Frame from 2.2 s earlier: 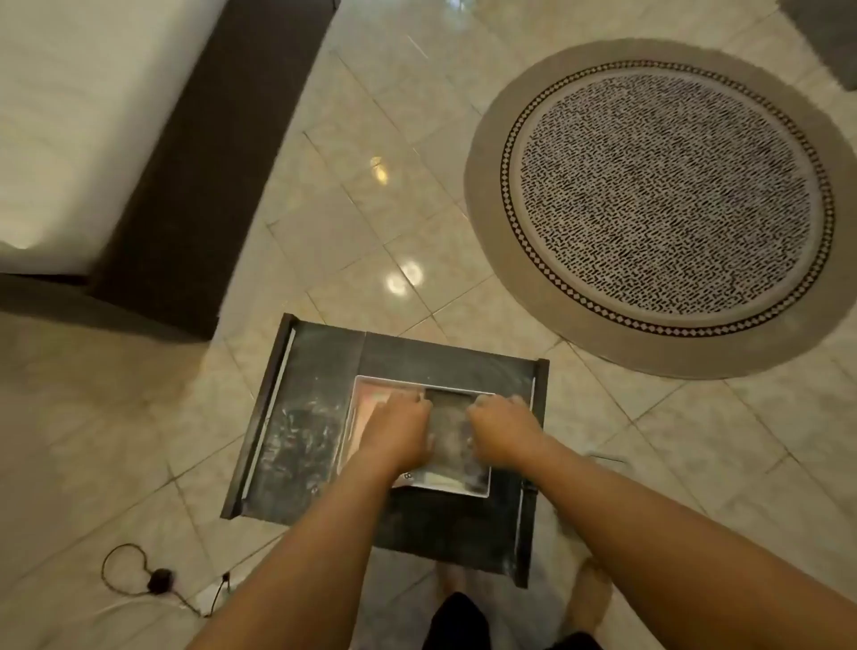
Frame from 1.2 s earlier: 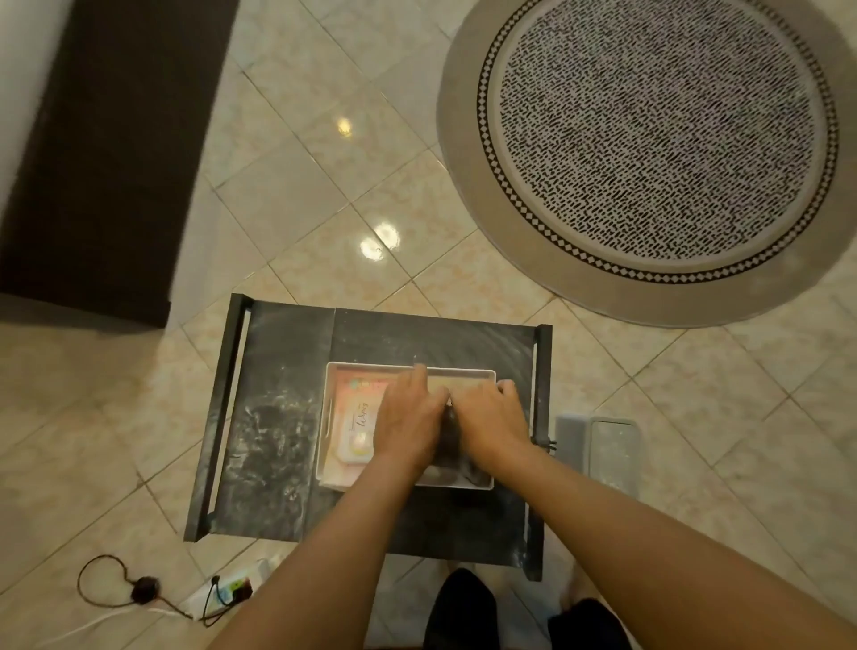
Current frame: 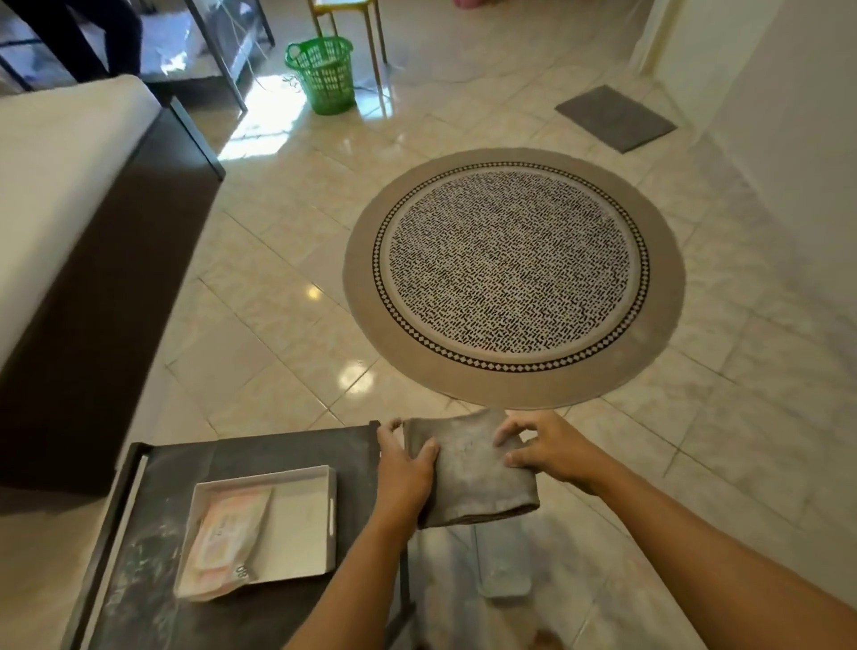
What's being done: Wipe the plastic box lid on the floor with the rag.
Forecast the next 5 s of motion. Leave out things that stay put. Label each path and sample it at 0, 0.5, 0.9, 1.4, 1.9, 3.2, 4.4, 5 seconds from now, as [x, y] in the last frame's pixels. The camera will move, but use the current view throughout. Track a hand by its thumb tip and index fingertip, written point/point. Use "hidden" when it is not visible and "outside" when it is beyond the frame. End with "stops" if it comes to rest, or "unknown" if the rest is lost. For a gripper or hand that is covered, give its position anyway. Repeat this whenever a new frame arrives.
gray folded rag: [470, 466] [482, 473] [499, 535] [521, 606] [491, 552] [489, 564] [481, 554] [477, 561]
left hand: [433, 438]/[405, 415] [474, 487]/[465, 450] [481, 550]/[479, 512] [505, 620]/[502, 585] [479, 568]/[468, 523] [512, 568]/[504, 530] [508, 548]/[503, 517] [493, 557]/[481, 524]
right hand: [508, 462]/[494, 441] [507, 488]/[491, 455] [530, 560]/[511, 517] [557, 637]/[536, 581] [520, 569]/[504, 524] [523, 570]/[512, 518] [521, 561]/[506, 516] [515, 561]/[506, 516]

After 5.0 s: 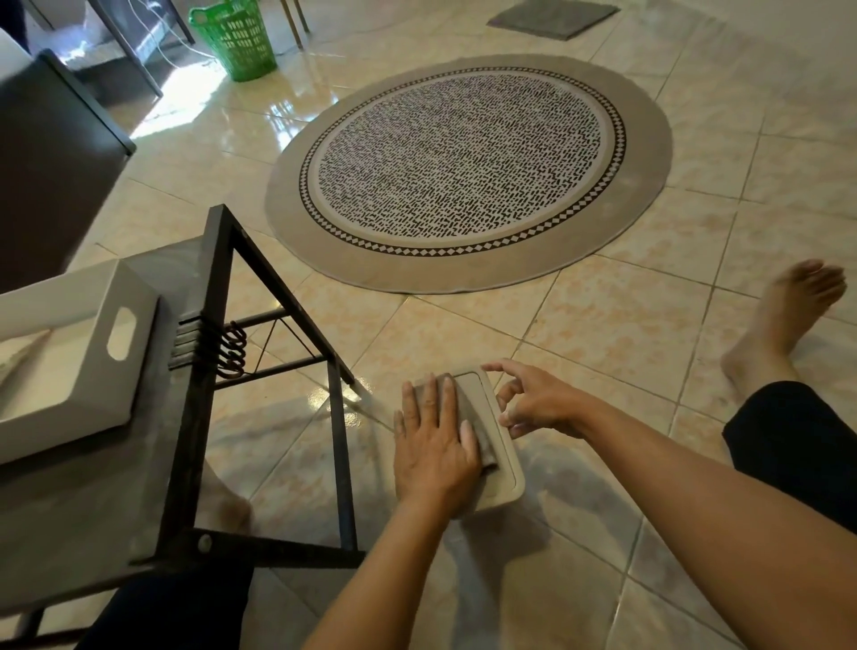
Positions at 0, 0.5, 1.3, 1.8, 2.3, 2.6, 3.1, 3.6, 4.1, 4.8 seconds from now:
gray folded rag: [442, 432] [450, 452] [455, 463] [451, 458] [452, 444] [447, 424] [439, 411] [447, 464] [447, 463] [436, 412]
left hand: [467, 419]/[439, 374] [487, 432]/[459, 386] [498, 456]/[475, 404] [503, 455]/[486, 402] [505, 429]/[487, 383] [493, 416]/[486, 368] [478, 396]/[465, 351] [493, 452]/[474, 400] [483, 450]/[458, 398] [471, 397]/[458, 351]

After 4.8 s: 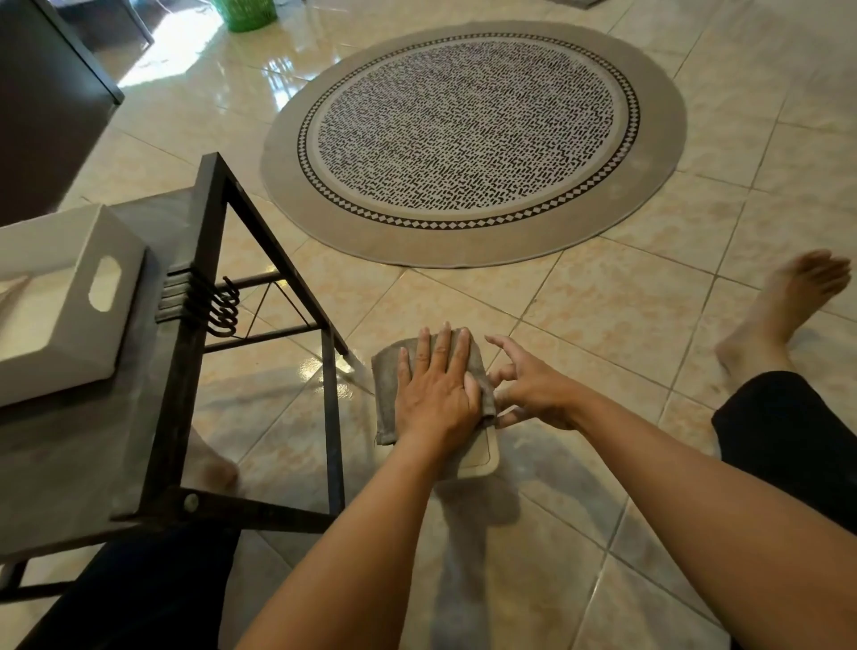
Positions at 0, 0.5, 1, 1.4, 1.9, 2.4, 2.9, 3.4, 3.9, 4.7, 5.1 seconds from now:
gray folded rag: [431, 385] [423, 434] [423, 419] [427, 421] [447, 421] [449, 419] [401, 415] [399, 440] [451, 425] [427, 440] [435, 415]
lidded plastic box: [471, 449] [451, 383] [471, 384] [484, 398] [452, 422] [462, 415] stops
left hand: [468, 371]/[457, 324] [459, 407]/[433, 360] [469, 413]/[464, 361] [472, 407]/[461, 356] [496, 409]/[484, 358] [494, 412]/[494, 361] [439, 397]/[427, 351] [434, 430]/[415, 379] [498, 413]/[482, 361] [465, 418]/[451, 367] [482, 404]/[478, 355]
right hand: [491, 407]/[478, 337] [483, 413]/[494, 355] [492, 349]/[465, 325] [509, 381]/[481, 343] [510, 403]/[483, 364] [507, 407]/[490, 361] [505, 404]/[481, 364] [503, 401]/[479, 364] [513, 409]/[480, 365] [496, 405]/[477, 365] [502, 407]/[476, 367]

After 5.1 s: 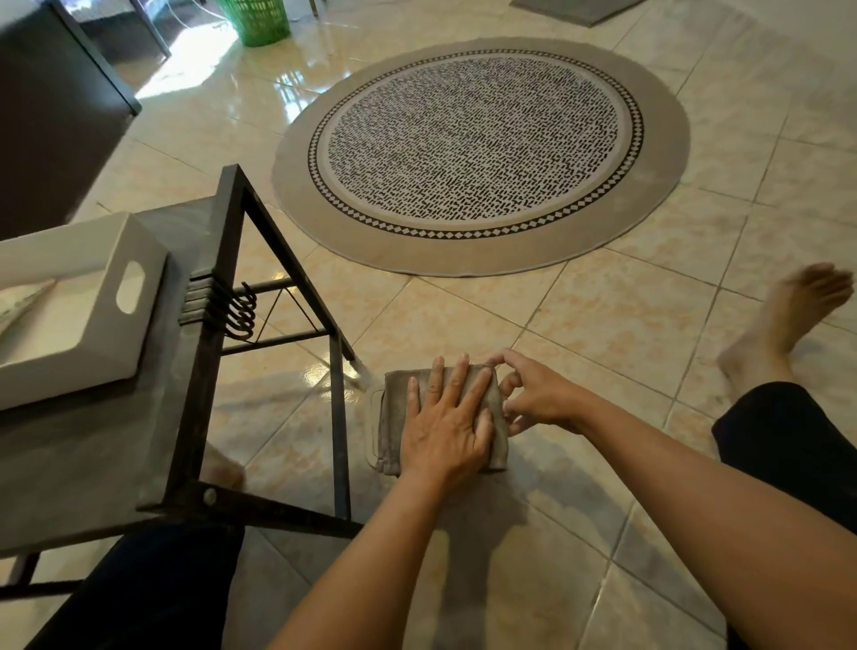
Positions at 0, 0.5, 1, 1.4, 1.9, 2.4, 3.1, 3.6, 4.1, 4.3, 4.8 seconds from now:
gray folded rag: [441, 420] [397, 429] [437, 418] [439, 420] [446, 419] [441, 423] [419, 417] [447, 437] [437, 398] [421, 411] [440, 402]
lidded plastic box: [378, 422] [378, 422] [475, 402] [481, 400] [484, 422] [476, 431] [455, 440] stops
left hand: [487, 410]/[483, 362] [427, 405]/[406, 364] [470, 406]/[450, 361] [472, 411]/[460, 363] [478, 397]/[461, 354] [475, 423]/[468, 371] [443, 407]/[420, 362] [490, 426]/[475, 375] [476, 384]/[460, 339] [444, 397]/[420, 352] [476, 389]/[461, 343]
right hand: [506, 413]/[481, 374] [499, 411]/[482, 367] [517, 407]/[527, 361] [489, 361]/[467, 339] [508, 403]/[492, 356] [492, 407]/[480, 355] [492, 413]/[480, 361] [500, 418]/[480, 363] [500, 421]/[476, 356] [493, 418]/[476, 356] [502, 416]/[477, 355]

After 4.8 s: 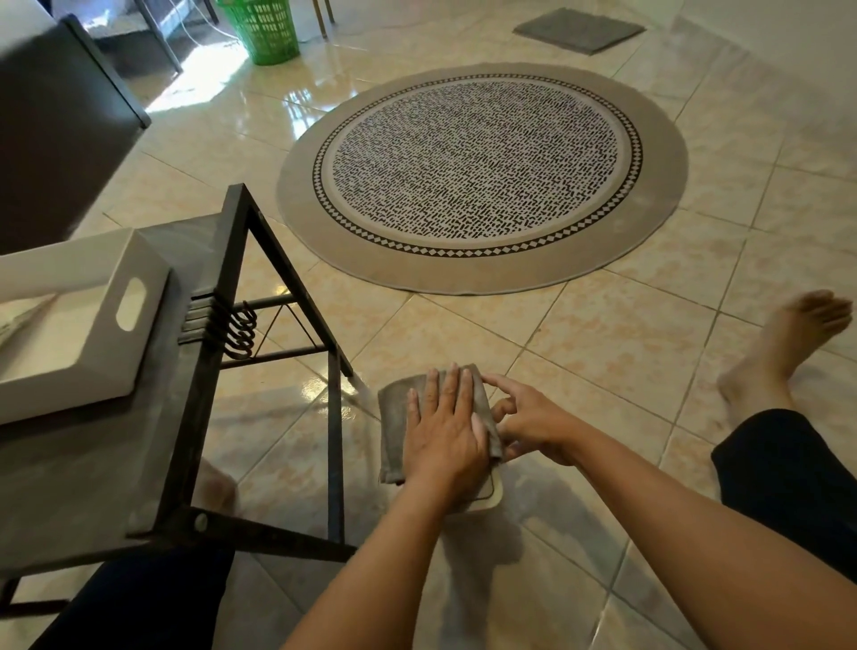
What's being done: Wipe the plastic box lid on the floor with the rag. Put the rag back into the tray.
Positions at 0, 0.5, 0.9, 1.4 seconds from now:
gray folded rag: [438, 423] [443, 399] [407, 330] [41, 269]
left hand: [475, 412]/[461, 364] [416, 397]/[403, 393] [402, 322]/[385, 311] outside
right hand: [500, 440]/[476, 377] [498, 417]/[485, 358] [416, 307]/[436, 289] [125, 281]/[84, 220]

